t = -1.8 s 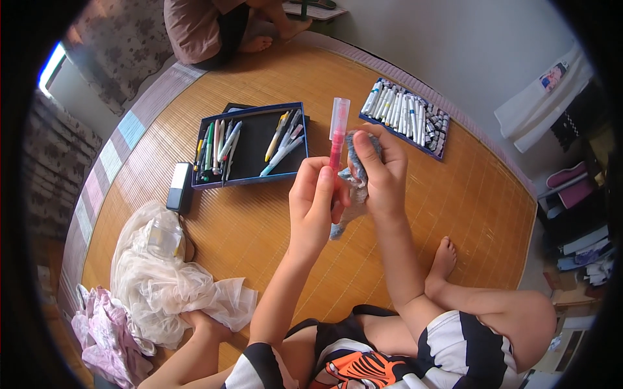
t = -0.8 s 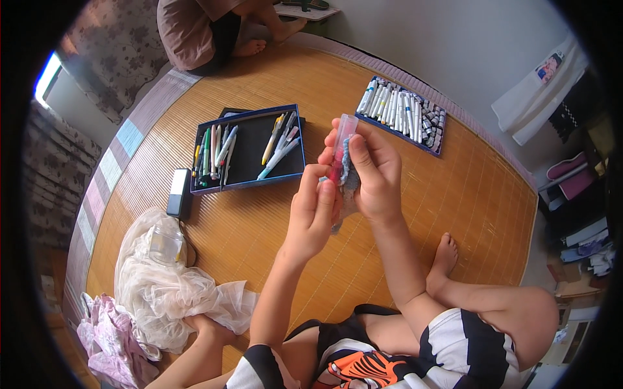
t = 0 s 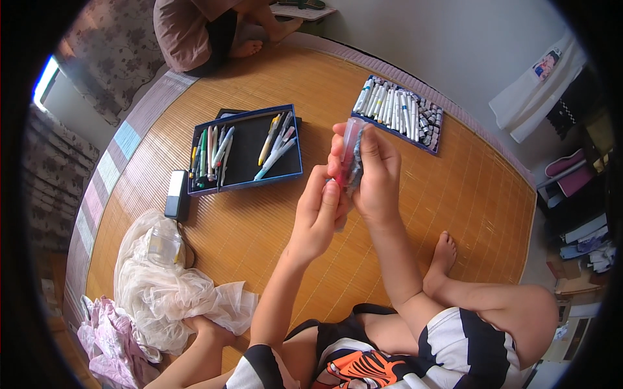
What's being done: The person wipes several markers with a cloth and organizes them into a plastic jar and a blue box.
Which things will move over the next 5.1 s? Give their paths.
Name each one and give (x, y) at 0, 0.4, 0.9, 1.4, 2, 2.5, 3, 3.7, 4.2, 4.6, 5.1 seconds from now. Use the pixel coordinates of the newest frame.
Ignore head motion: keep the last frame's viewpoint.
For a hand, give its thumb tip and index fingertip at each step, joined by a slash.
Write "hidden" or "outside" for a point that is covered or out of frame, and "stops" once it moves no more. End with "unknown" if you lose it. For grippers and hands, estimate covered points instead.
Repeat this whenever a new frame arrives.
pink marker with clear cap: (344, 170) (332, 172) (339, 160) (335, 168) (322, 181) (324, 180) (341, 193) (349, 190) (328, 173) (330, 175) (351, 162)
blue and white cloth: (354, 178) (342, 179) (341, 169) (345, 178) (339, 198) (345, 197) (351, 199) (362, 194) (344, 206) (346, 201) (360, 183)
left hand: (332, 179)/(342, 155) (321, 177)/(334, 162) (325, 177)/(338, 159) (326, 178)/(331, 150) (327, 192)/(309, 178) (320, 189)/(316, 181) (337, 202)/(337, 190) (343, 198)/(347, 188) (321, 186)/(327, 184) (323, 184)/(328, 184) (346, 185)/(343, 151)
right hand: (369, 126)/(335, 129) (344, 136)/(325, 124) (348, 133)/(332, 128) (346, 131)/(334, 134) (329, 153)/(315, 154) (329, 171)/(329, 156) (362, 178)/(342, 170) (378, 160)/(360, 169) (327, 173)/(324, 163) (326, 181)/(323, 164) (370, 132)/(345, 127)

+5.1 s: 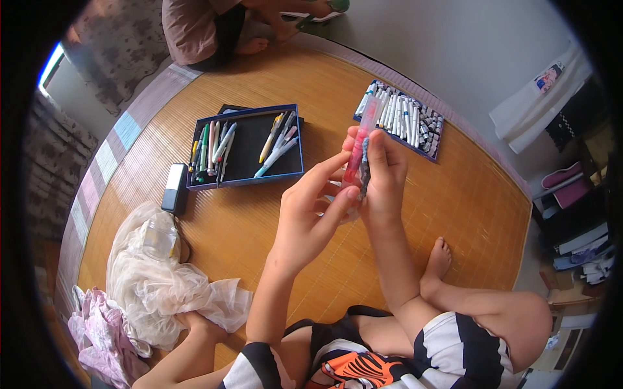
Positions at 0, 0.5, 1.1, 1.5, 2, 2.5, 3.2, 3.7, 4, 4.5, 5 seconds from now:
pink marker with clear cap: (353, 163) (343, 154) (346, 156) (347, 162) (353, 158) (354, 154) (351, 152) (346, 154) (350, 155) (338, 147) (349, 146)
blue and white cloth: (362, 185) (348, 203) (354, 203) (352, 204) (353, 202) (350, 205) (347, 199) (347, 204) (350, 200) (353, 203) (354, 205)
left hand: (347, 186)/(346, 153) (338, 187)/(338, 166) (342, 192)/(339, 165) (357, 198)/(339, 174) (332, 179)/(335, 175) (344, 188)/(329, 181) (338, 185)/(334, 181) (335, 179)/(328, 173) (336, 178)/(334, 172) (335, 179)/(347, 179) (349, 194)/(352, 180)
right hand: (375, 135)/(349, 129) (344, 155)/(338, 130) (343, 156)/(338, 128) (353, 150)/(334, 130) (366, 135)/(338, 127) (362, 141)/(336, 142) (357, 150)/(338, 128) (360, 139)/(337, 135) (341, 159)/(337, 138) (333, 163)/(331, 127) (349, 146)/(340, 132)

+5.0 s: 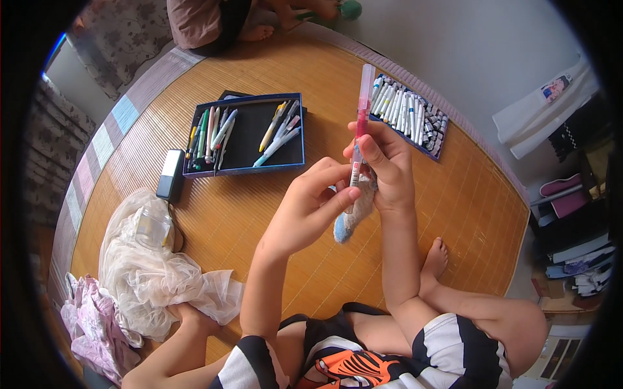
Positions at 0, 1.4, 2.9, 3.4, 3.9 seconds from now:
pink marker with clear cap: (360, 139) (333, 132) (356, 139) (354, 136) (350, 141)
left hand: (357, 190)/(360, 175) (344, 178)/(342, 139) (346, 174)/(357, 150) (341, 176)/(354, 156) (338, 170)/(356, 151)
right hand: (361, 140)/(351, 124) (341, 169)/(330, 129) (363, 141)/(348, 142) (350, 172)/(344, 146) (363, 135)/(345, 148)

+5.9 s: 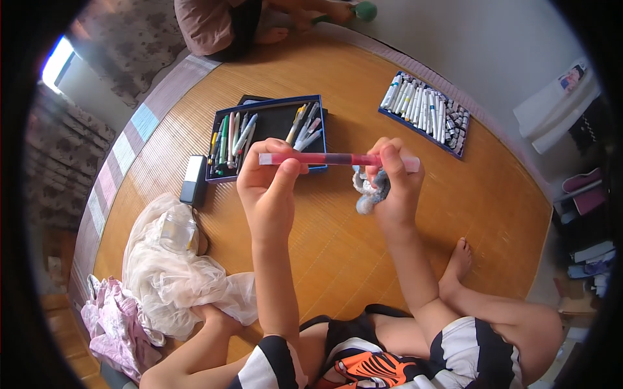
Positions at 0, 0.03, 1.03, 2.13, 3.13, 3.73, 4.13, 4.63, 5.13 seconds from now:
pink marker with clear cap: (338, 159) (339, 158) (385, 141) (361, 122) (344, 111) (282, 142) (290, 154) (303, 158) (292, 167)
blue and white cloth: (372, 189) (374, 189) (387, 197) (391, 189) (356, 215) (349, 207) (361, 199) (367, 203) (377, 204)
left hand: (290, 158)/(282, 147) (290, 159)/(282, 148) (376, 188)/(380, 191) (350, 163)/(362, 146) (326, 163)/(341, 141) (293, 151)/(300, 137) (293, 150)/(308, 142) (298, 153)/(320, 151) (333, 167)/(322, 155)
right hand: (378, 149)/(373, 158) (384, 147)/(378, 152) (392, 135)/(392, 126) (387, 137)/(386, 134) (342, 191)/(350, 187) (340, 183)/(358, 170) (357, 173)/(383, 155) (357, 172)/(378, 153) (374, 164)/(390, 116)

